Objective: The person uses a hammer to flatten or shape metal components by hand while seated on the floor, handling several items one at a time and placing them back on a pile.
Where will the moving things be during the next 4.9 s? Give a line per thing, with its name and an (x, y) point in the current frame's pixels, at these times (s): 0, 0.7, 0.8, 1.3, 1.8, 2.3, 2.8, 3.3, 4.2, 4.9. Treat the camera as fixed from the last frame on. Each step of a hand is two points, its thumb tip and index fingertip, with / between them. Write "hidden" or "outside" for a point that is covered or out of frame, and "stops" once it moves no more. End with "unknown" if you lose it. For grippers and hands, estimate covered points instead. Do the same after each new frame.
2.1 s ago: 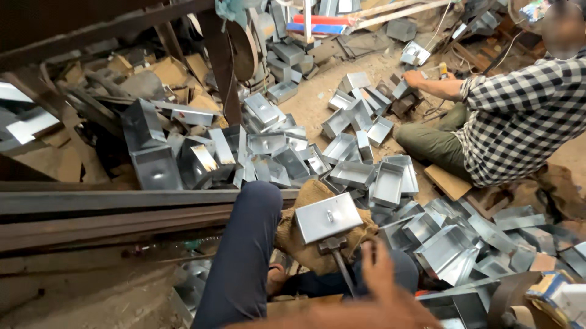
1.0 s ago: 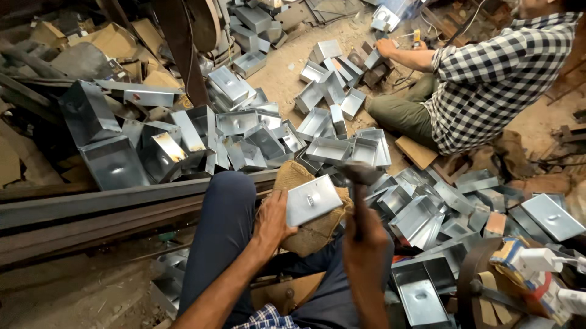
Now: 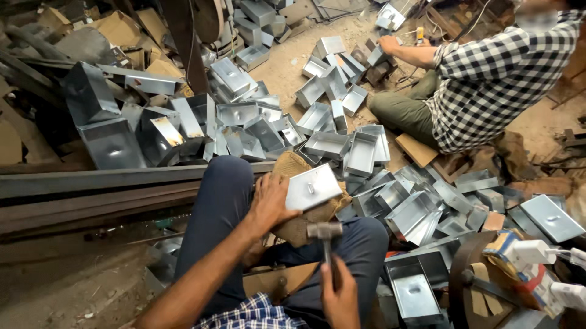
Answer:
hammer with dark handle: (328, 249) (326, 269) (327, 269) (325, 267) (317, 274) (325, 263) (352, 212) (368, 205) (361, 195) (329, 198)
left hand: (297, 211)/(286, 171) (303, 173)/(330, 197) (307, 177)/(334, 201) (312, 178)/(340, 191) (313, 226)/(297, 180) (305, 220)/(292, 179) (305, 225)/(290, 183) stops
right hand: (323, 267)/(329, 255) (318, 286)/(328, 272) (318, 287)/(327, 273) (317, 285)/(326, 270) (318, 280)/(323, 267) (324, 281)/(334, 260) (339, 233)/(353, 212) (348, 227)/(359, 214) (347, 216)/(360, 196) (323, 217)/(331, 192)

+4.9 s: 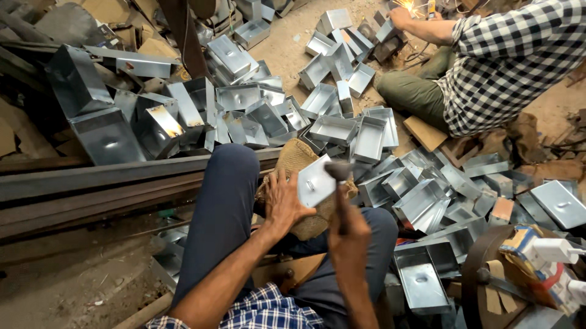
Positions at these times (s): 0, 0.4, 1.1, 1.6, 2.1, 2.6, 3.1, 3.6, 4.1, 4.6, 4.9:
hammer with dark handle: (341, 190) (340, 187) (364, 265) (364, 263) (360, 259) (397, 214) (371, 198) (366, 259) (370, 258) (371, 256) (376, 253)
left hand: (313, 212)/(294, 170) (313, 213)/(294, 172) (304, 149)/(344, 157) (308, 167)/(347, 181) (314, 205)/(305, 163) (314, 208)/(302, 163) (314, 207)/(299, 162) (312, 206)/(300, 157) (305, 169)/(277, 152) (300, 168)/(288, 172) (299, 171)/(289, 171)
right hand: (334, 210)/(343, 185) (332, 210)/(339, 185) (352, 282)/(364, 264) (354, 281)/(365, 260) (356, 278)/(363, 259) (377, 233)/(402, 215) (357, 218)/(374, 199) (354, 274)/(371, 258) (359, 271)/(373, 254) (358, 268)/(373, 252) (367, 248)/(367, 240)

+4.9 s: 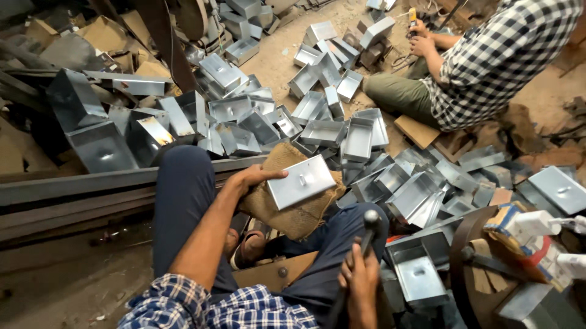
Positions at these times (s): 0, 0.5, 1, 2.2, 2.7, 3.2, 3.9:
hammer with dark handle: (363, 249) (326, 218) (392, 175) (332, 208) (339, 209) (413, 143) (345, 209)
shiny rectangular metal box: (301, 182) (299, 182) (355, 137) (301, 186) (310, 184) (376, 106) (303, 180)
brown burlap pad: (292, 207) (292, 204) (336, 161) (292, 203) (298, 198) (347, 120) (303, 199)
left hand: (284, 176)/(277, 177) (281, 176)/(275, 171) (329, 134)/(311, 113) (284, 183)/(280, 172) (297, 178)/(284, 162) (346, 109)/(318, 79) (300, 192)/(274, 158)
right hand: (353, 245)/(354, 237) (320, 190)/(323, 198) (380, 148)/(383, 153) (321, 189)/(328, 197) (332, 188)/(334, 191) (402, 121)/(405, 133) (335, 189)/(342, 197)

